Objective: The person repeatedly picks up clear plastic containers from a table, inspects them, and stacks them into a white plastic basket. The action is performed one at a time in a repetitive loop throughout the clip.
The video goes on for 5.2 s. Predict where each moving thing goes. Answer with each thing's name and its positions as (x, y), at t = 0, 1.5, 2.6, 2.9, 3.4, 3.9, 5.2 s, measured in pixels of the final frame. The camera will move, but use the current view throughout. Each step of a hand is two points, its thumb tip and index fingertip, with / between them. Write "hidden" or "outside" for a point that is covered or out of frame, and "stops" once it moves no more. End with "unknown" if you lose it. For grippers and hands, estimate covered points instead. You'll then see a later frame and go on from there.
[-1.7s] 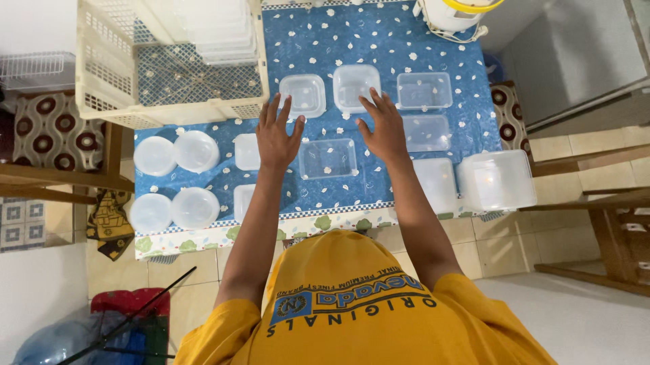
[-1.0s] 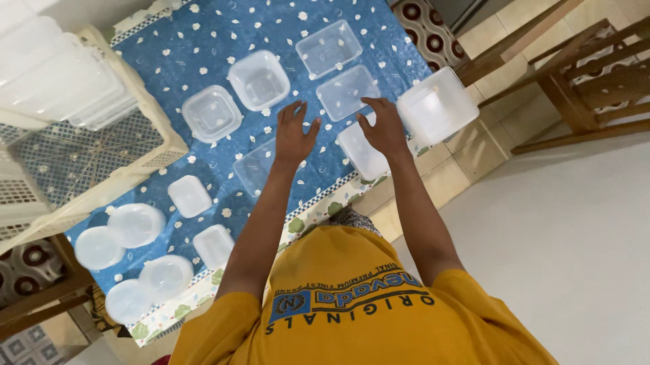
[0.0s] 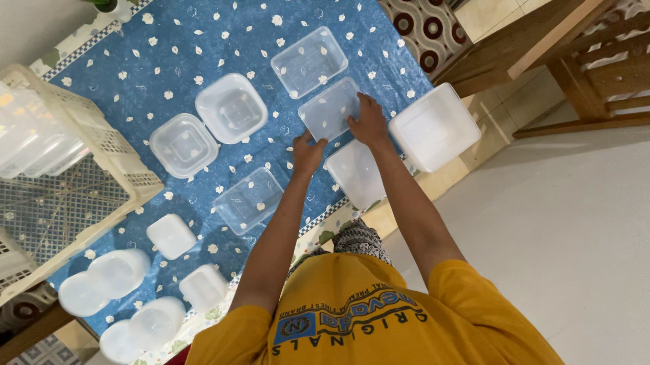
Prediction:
clear rectangular plastic container: (248, 201) (248, 201) (248, 201) (248, 201) (248, 201) (241, 196) (166, 230)
clear rectangular plastic lid: (331, 109) (238, 108) (147, 188) (190, 183) (236, 191) (241, 190) (163, 207)
left hand: (325, 141)/(316, 128) (215, 186)/(199, 174) (144, 269)/(121, 264) (145, 247)/(124, 240) (198, 229)/(183, 218) (199, 227)/(191, 218) (55, 339)/(40, 304)
right hand: (346, 116)/(358, 87) (267, 159)/(271, 120) (151, 229)/(146, 225) (197, 198)/(198, 197) (239, 209)/(231, 199) (248, 207)/(247, 194) (159, 306)/(127, 256)

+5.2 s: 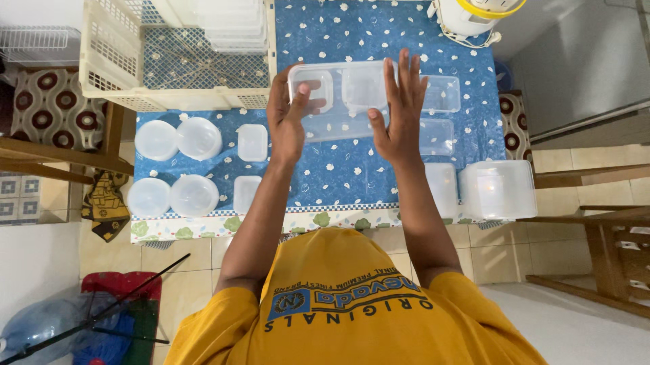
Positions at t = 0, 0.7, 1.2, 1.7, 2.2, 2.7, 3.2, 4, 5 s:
clear rectangular plastic container: (343, 103) (337, 106) (342, 120) (345, 123) (327, 120) (320, 117) (293, 89) (226, 12) outside
clear rectangular plastic lid: (343, 93) (337, 99) (342, 116) (345, 119) (327, 107) (319, 105) (293, 85) (227, 11) outside
left hand: (304, 84)/(300, 66) (274, 77)/(295, 75) (292, 84)/(308, 83) (298, 90)/(312, 81) (278, 91)/(295, 83) (271, 98)/(279, 79) (243, 92)/(233, 86) (161, 16)/outside outside
right hand: (371, 108)/(389, 62) (382, 107)/(382, 75) (387, 97)/(373, 81) (401, 86)/(375, 84) (389, 109)/(365, 81) (350, 134)/(356, 86) (332, 99)/(332, 62) outside outside

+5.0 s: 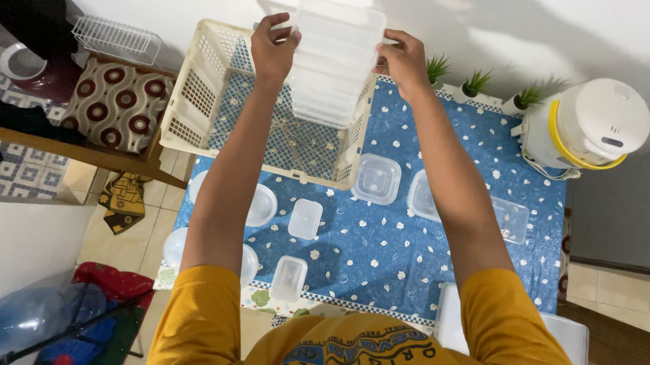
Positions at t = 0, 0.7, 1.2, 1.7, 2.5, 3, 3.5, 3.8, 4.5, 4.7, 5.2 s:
clear rectangular plastic container: (338, 41) (339, 41) (335, 25) stops
clear rectangular plastic lid: (340, 31) (340, 32) (337, 17) stops
clear rectangular plastic container: (505, 218) (505, 218) (505, 218) (505, 218) (505, 218) (505, 218) (505, 218) (501, 227) (504, 224) (509, 227) (533, 237)
left hand: (297, 35)/(286, 18) (296, 32)/(285, 18) (287, 49)/(279, 22) (288, 164)/(277, 135) (389, 267)/(387, 240) (516, 321)/(533, 302) (509, 289)/(506, 273) (509, 270)/(493, 237) (515, 253)/(499, 227) (515, 251)/(500, 227) (536, 247)/(529, 242)
right hand: (379, 46)/(381, 33) (383, 48)/(390, 34) (394, 70)/(401, 47) (404, 180)/(398, 160) (468, 293)/(474, 271) outside/(586, 353) (576, 322)/(583, 313) (581, 272)/(587, 266) (580, 257)/(583, 247) (585, 259)/(597, 252) (607, 283)/(610, 279)

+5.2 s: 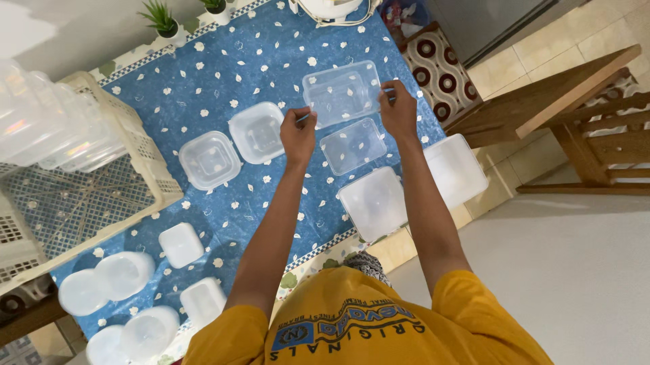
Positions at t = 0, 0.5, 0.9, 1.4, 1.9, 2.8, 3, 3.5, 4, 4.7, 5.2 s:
clear rectangular plastic container: (342, 93) (348, 111) (294, 123) (199, 193) (224, 215) (255, 206) stops
left hand: (313, 113)/(310, 111) (306, 151)/(302, 144) (244, 187)/(238, 179) (112, 271)/(74, 267) (139, 276)/(137, 273) (228, 244)/(210, 228) (232, 247)/(216, 228) (223, 239)/(204, 224) (273, 185)/(266, 165) (343, 158)/(322, 133) (341, 156)/(323, 139)
right hand: (380, 92)/(382, 86) (392, 137)/(393, 129) (325, 161)/(329, 147) (193, 213)/(181, 205) (163, 256)/(147, 236) (264, 231)/(262, 197) (265, 232)/(263, 198) (257, 219)/(258, 187) (318, 178)/(326, 150) (362, 137)/(379, 114) (367, 137)/(384, 115)

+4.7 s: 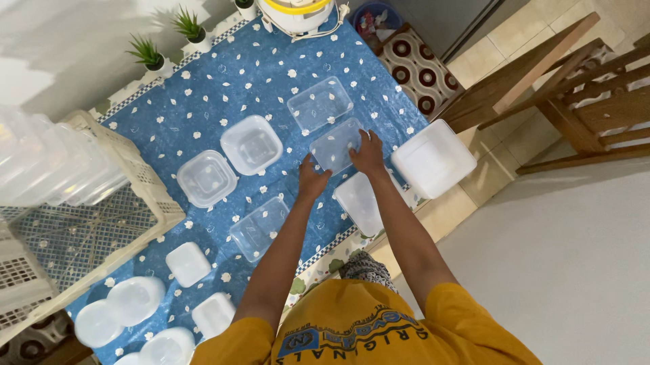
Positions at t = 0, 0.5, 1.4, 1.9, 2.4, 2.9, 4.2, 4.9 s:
clear rectangular plastic lid: (338, 146) (337, 147) (336, 139) (338, 138) (297, 136) (200, 184) (252, 210) (256, 213)
left hand: (332, 169)/(308, 148) (330, 167)/(311, 153) (323, 171)/(306, 152) (324, 161)/(310, 150) (276, 174)/(263, 163) (164, 248)/(146, 238) (218, 251)/(203, 243) (225, 254)/(216, 246)
right hand: (346, 146)/(359, 121) (352, 145)/(365, 121) (354, 151)/(364, 127) (356, 146)/(364, 123) (322, 150)/(325, 125) (217, 221)/(207, 197) (260, 229)/(258, 218) (259, 235)/(255, 220)

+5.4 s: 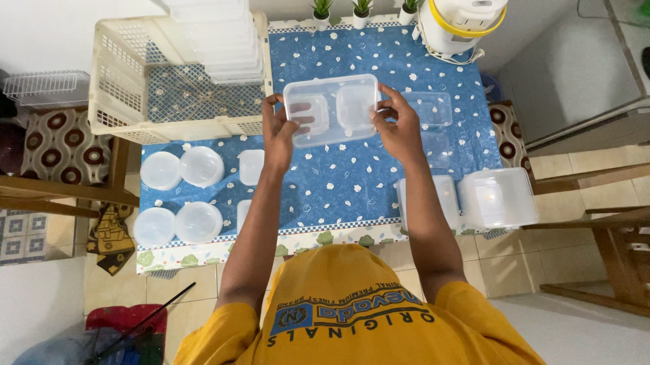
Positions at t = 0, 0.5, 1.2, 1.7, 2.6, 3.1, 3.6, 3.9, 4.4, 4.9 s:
clear rectangular plastic container: (332, 112) (350, 125) (317, 106) (307, 105) (232, 96) outside outside outside outside outside
clear rectangular plastic lid: (331, 106) (350, 119) (314, 99) (302, 101) (221, 91) outside outside outside outside outside
left hand: (295, 126)/(283, 99) (314, 121)/(302, 106) (270, 119)/(262, 108) (254, 114)/(255, 109) (179, 116)/(175, 109) (135, 16)/(132, 3) outside outside outside outside
right hand: (372, 114)/(381, 83) (316, 127)/(320, 78) (318, 131)/(343, 86) (352, 114)/(363, 83) (274, 91)/(271, 73) outside outside outside outside outside

